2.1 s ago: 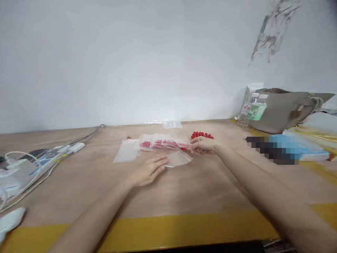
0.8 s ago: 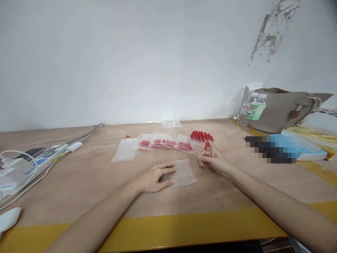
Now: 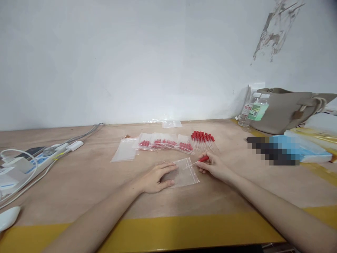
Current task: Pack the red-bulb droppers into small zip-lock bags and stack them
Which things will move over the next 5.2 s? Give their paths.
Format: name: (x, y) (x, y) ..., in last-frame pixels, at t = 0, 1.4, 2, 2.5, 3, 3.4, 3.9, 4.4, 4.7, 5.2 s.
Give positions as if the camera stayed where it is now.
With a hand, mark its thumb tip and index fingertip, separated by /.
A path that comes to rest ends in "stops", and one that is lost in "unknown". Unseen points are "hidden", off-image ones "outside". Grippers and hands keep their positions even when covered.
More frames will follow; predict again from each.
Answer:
red-bulb dropper: (199, 162) (179, 176) stops
red-bulb dropper: hidden hidden hidden hidden (206, 140) (204, 157) (189, 170) (182, 175) stops
left hand: (174, 183)/(179, 166) (176, 183)/(181, 170) (175, 182)/(181, 170) (175, 181)/(180, 170) (173, 181)/(176, 174) (174, 181)/(175, 176) (174, 181)/(181, 166) (175, 182)/(180, 167) (175, 182)/(174, 174) (172, 183)/(178, 175)
right hand: (196, 163)/(200, 159) (186, 146)/(183, 146) (191, 138)/(191, 139) unknown

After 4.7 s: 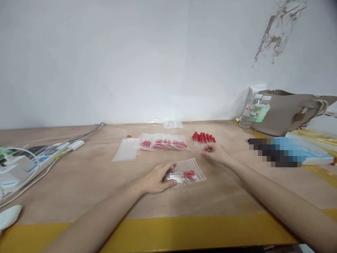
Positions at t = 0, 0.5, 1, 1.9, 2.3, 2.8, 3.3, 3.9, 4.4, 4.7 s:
red-bulb dropper: hidden hidden (205, 149) (188, 170) (185, 173) stops
red-bulb dropper: hidden hidden hidden hidden hidden hidden (203, 135) (205, 156) (191, 166) (184, 169)
left hand: (176, 183)/(175, 175) (174, 184)/(179, 176) (174, 188)/(182, 174) (175, 184)/(180, 166) (176, 185)/(177, 171) (175, 186)/(175, 176) (176, 190)/(183, 171) (177, 190)/(183, 171) (177, 185)/(183, 166) (177, 185)/(183, 166)
right hand: (201, 153)/(203, 152) (195, 140)/(199, 136) (203, 146)/(209, 135) (194, 169)/(195, 167) (196, 166)/(196, 165) (197, 142)/(200, 143) (198, 136)/(202, 138) (202, 155)/(208, 152) (196, 167)/(195, 164) (192, 166)/(191, 167)

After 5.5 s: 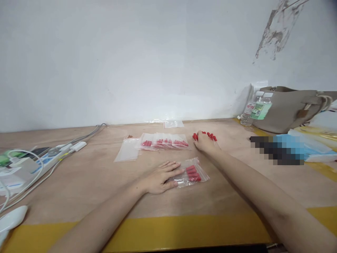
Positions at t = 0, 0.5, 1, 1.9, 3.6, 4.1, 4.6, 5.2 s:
small clear zip-lock bag: (190, 172) (189, 172) (190, 172) (190, 172) (180, 142) stops
small clear zip-lock bag: (128, 150) (128, 150) (128, 150) (128, 150) (130, 148) (135, 150) (190, 173) (188, 169)
red-bulb dropper: hidden (205, 139) (206, 155) (183, 166) hidden hidden hidden hidden
red-bulb dropper: hidden hidden hidden hidden hidden hidden (202, 137) (211, 154)
right hand: (197, 141)/(198, 138) (202, 141)/(206, 130) (204, 153)/(210, 150) (196, 164)/(198, 163) (189, 139)/(187, 144) (198, 141)/(199, 144) (199, 138)/(202, 130) (208, 150)/(214, 151)

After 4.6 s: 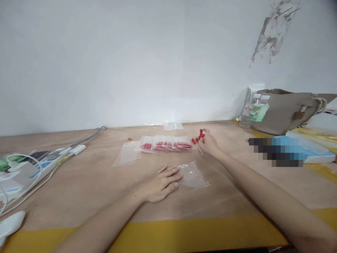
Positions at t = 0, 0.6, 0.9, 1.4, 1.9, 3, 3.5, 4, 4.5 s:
small clear zip-lock bag: (190, 176) (188, 172) (188, 171) (187, 170) (186, 169) (188, 169) stops
red-bulb dropper: (201, 139) (211, 156) (201, 166) (194, 167) (188, 167) stops
red-bulb dropper: hidden hidden hidden hidden hidden hidden hidden (206, 143) (209, 151)
left hand: (177, 186)/(184, 176) (178, 178)/(183, 172) (178, 180)/(184, 169) (179, 180)/(185, 168) (180, 180)/(186, 167) (176, 180)/(177, 169) (176, 181)/(172, 170) (175, 177)/(179, 167) (175, 178)/(180, 169)
right hand: (199, 140)/(202, 132) (207, 152)/(213, 153) (205, 168)/(204, 166) (199, 169)/(197, 166) (198, 166)/(195, 162) (198, 163)/(197, 163) (196, 144)/(197, 146) (203, 146)/(207, 133) (208, 151)/(215, 145)

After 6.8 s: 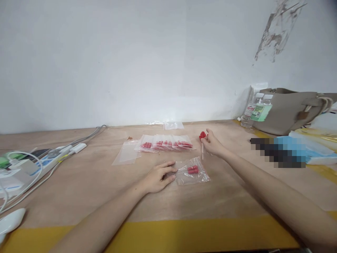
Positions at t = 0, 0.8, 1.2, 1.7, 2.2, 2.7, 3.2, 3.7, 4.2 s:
red-bulb dropper: (202, 143) (211, 156) (199, 162) (187, 169) stops
red-bulb dropper: hidden hidden hidden hidden hidden (211, 152) (208, 155) (188, 167) (186, 167)
right hand: (202, 140)/(204, 132) (207, 155)/(215, 150) (201, 164)/(202, 162) (205, 151)/(205, 152) (201, 139)/(202, 136) (208, 152)/(216, 146) (207, 154)/(211, 153) (196, 166)/(193, 162) (199, 145)/(200, 146)

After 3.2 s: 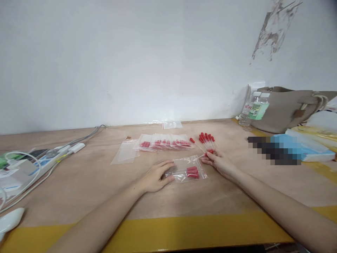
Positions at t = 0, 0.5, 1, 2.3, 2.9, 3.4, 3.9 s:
red-bulb dropper: (205, 154) (186, 166) (183, 166) (183, 166) hidden hidden hidden
red-bulb dropper: (195, 144) (195, 144) (195, 144) (203, 152) (195, 159) (186, 162) hidden
right hand: (205, 153)/(209, 152) (194, 165)/(191, 161) (197, 144)/(198, 145) (206, 149)/(209, 148) (196, 159)/(199, 159) (190, 159)/(192, 162) (191, 162)/(192, 164)

